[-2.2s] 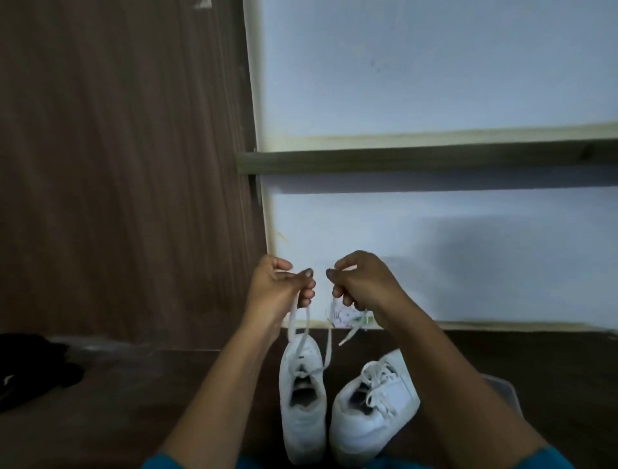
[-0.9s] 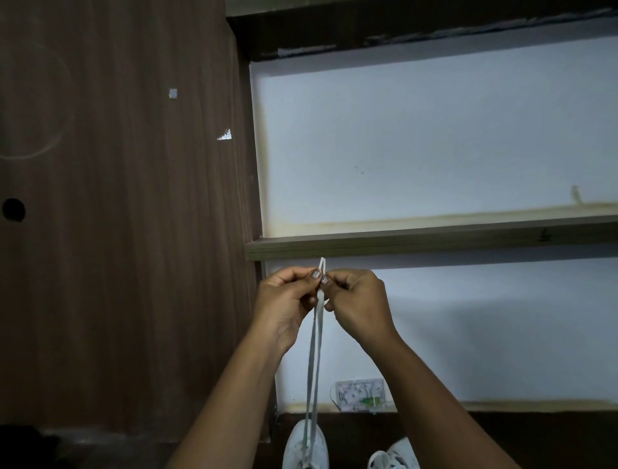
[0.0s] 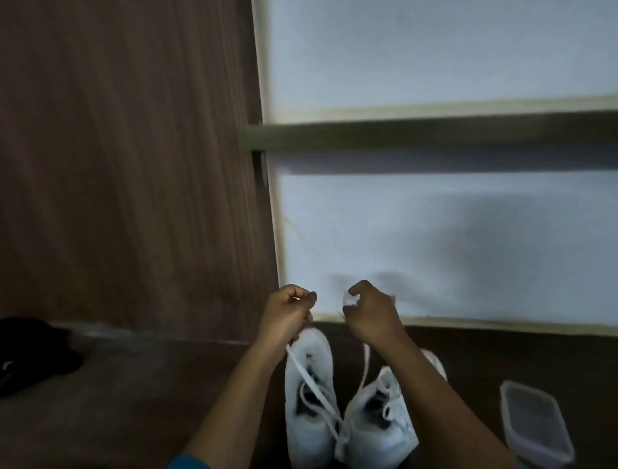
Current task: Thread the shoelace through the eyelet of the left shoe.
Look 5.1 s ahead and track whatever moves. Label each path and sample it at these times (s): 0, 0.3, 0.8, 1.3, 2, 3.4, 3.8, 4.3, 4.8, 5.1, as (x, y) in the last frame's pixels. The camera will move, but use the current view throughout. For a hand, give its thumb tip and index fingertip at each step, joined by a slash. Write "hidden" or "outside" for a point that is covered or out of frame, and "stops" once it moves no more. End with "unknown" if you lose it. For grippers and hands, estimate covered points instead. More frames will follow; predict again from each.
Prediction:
white shoelace: (323, 396) (320, 406) (318, 402) (309, 369) (306, 363) (303, 366) (305, 365) (309, 362) stops
left hand: (311, 295)/(313, 306) (313, 378)/(308, 370) (298, 373)/(298, 370) (301, 332)/(305, 346) (310, 364)/(313, 348) (304, 354)/(301, 356) (301, 355)/(300, 355) (292, 369)/(300, 353) (298, 363)/(300, 364) (305, 366)/(301, 368)
right hand: (349, 308)/(349, 303) (317, 377)/(321, 373) (322, 374)/(325, 369) (321, 333)/(315, 344) (313, 359)/(305, 347) (309, 361)/(311, 356) (314, 355)/(317, 356) (324, 353)/(323, 353) (324, 355)/(321, 355) (327, 356)/(316, 359)

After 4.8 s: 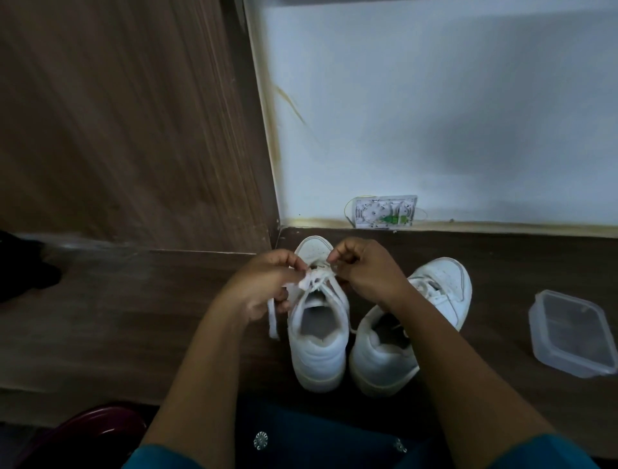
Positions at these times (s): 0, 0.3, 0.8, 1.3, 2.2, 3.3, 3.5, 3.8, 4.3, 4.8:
left hand: (301, 275)/(303, 275) (310, 278)/(305, 279) (313, 277)/(304, 281) (298, 254)/(295, 260) (301, 258)/(306, 262) (283, 240)/(280, 254) (300, 251)/(295, 256) (292, 246)/(290, 257) (322, 290)/(319, 281) (315, 279)/(314, 275)
right hand: (333, 265)/(330, 265) (336, 265)/(323, 270) (339, 265)/(339, 268) (353, 269)/(336, 272) (335, 258)/(339, 261) (331, 250)/(330, 259) (334, 254)/(332, 259) (331, 266)/(333, 257) (339, 246)/(339, 253) (353, 270)/(356, 274)

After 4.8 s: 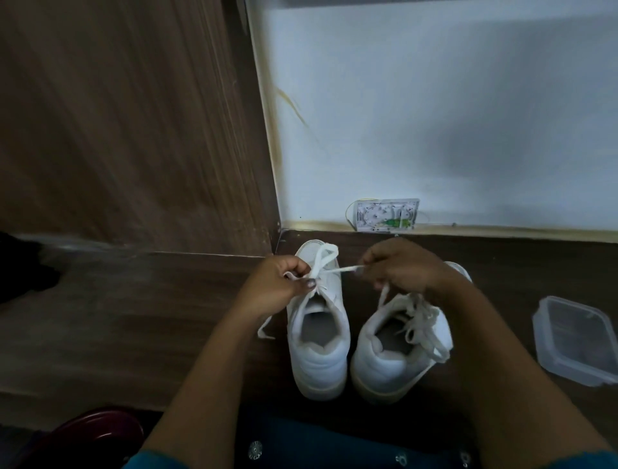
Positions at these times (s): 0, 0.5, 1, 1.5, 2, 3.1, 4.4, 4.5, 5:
white shoelace: (320, 271) (331, 260) (307, 286) (311, 278) (311, 283) (320, 282) (313, 280) (310, 281) (303, 282)
left hand: (316, 283)/(315, 279) (316, 281)/(311, 277) (308, 283)/(305, 273) (310, 283)/(307, 273) (310, 288)/(311, 273) (313, 293)/(316, 275) (308, 284)/(311, 270) (301, 277)/(308, 264) (277, 264)/(278, 276)
right hand: (354, 275)/(358, 278) (460, 187)/(442, 183) (315, 291)/(307, 288) (316, 286)/(326, 301) (313, 288)/(324, 299) (326, 279)/(304, 276) (309, 289)/(302, 271) (312, 289)/(304, 277) (314, 288)/(309, 281)

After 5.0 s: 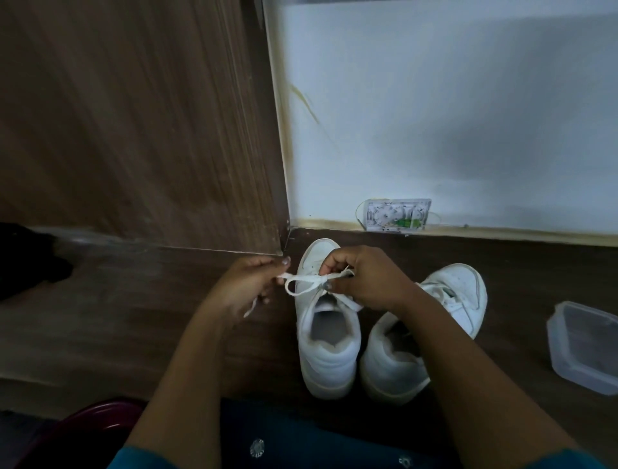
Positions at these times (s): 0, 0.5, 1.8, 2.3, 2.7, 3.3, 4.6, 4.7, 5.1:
white shoelace: (314, 280) (308, 277) (326, 282) (329, 281) (331, 281) (336, 282) (324, 281) (324, 282) (333, 287)
left hand: (287, 262)/(289, 274) (253, 216)/(259, 241) (319, 266)/(315, 268) (316, 281)/(319, 283) (325, 280)/(317, 281) (318, 308)/(318, 293) (336, 290)/(321, 243) (333, 294)/(330, 265) (323, 291)/(325, 285)
right hand: (325, 287)/(320, 279) (328, 289)/(322, 281) (327, 287)/(322, 279) (327, 287)/(322, 279) (327, 286)/(322, 278) (333, 289)/(322, 279) (327, 288)/(317, 281) (325, 288)/(317, 280) (331, 267)/(321, 271)

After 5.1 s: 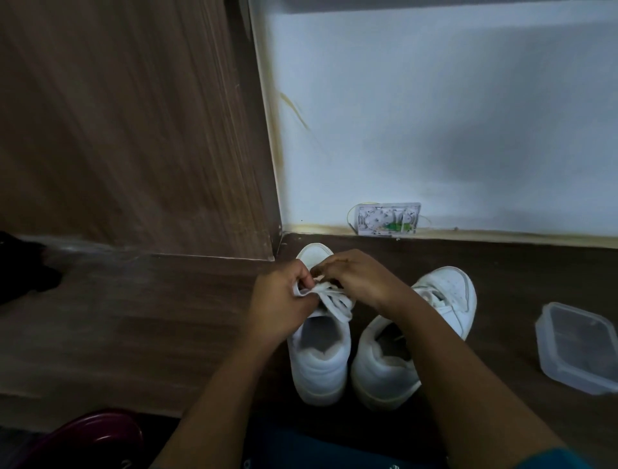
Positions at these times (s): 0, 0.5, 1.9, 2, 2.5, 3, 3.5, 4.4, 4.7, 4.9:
left hand: (313, 296)/(315, 291) (314, 297)/(316, 284) (304, 299)/(303, 289) (308, 298)/(311, 291) (310, 290)/(313, 289) (308, 291)/(308, 294) (311, 289)/(307, 295) (306, 290)/(306, 294) (294, 294)/(300, 297) (288, 297)/(301, 299)
right hand: (321, 272)/(311, 277) (331, 264)/(324, 266) (325, 291)/(325, 295) (322, 293)/(324, 298) (322, 287)/(324, 290) (327, 307)/(324, 302) (338, 246)/(325, 269) (332, 293)/(330, 289) (344, 292)/(339, 295) (349, 292)/(345, 299)

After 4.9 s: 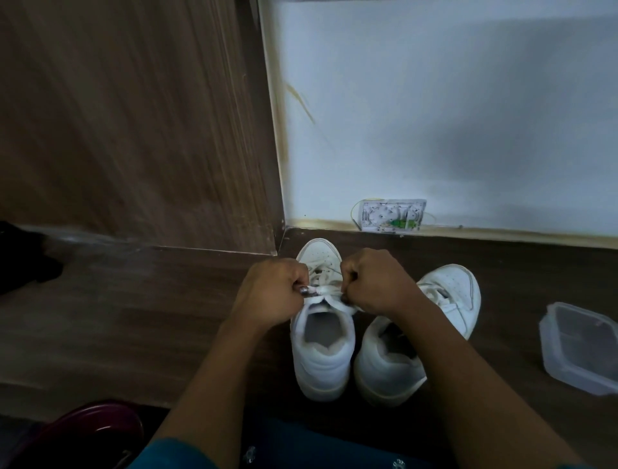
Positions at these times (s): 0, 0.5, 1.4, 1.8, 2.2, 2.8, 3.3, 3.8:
white sneaker: (322, 324) (322, 324) (322, 324) (322, 324) (338, 326) (352, 317) outside hidden
white shoelace: (324, 293) (325, 291) (324, 288) (328, 288) (346, 296) (360, 289) outside hidden
left hand: (291, 292)/(305, 294) (294, 287)/(294, 276) (319, 285)/(321, 280) (330, 299)/(330, 279) (326, 314)/(339, 277) (337, 315)/(348, 294) outside unknown
right hand: (353, 288)/(349, 295) (355, 290)/(344, 288) (344, 291)/(332, 288) (347, 296)/(337, 283) (374, 301)/(390, 288) (419, 330)/(432, 294) unknown

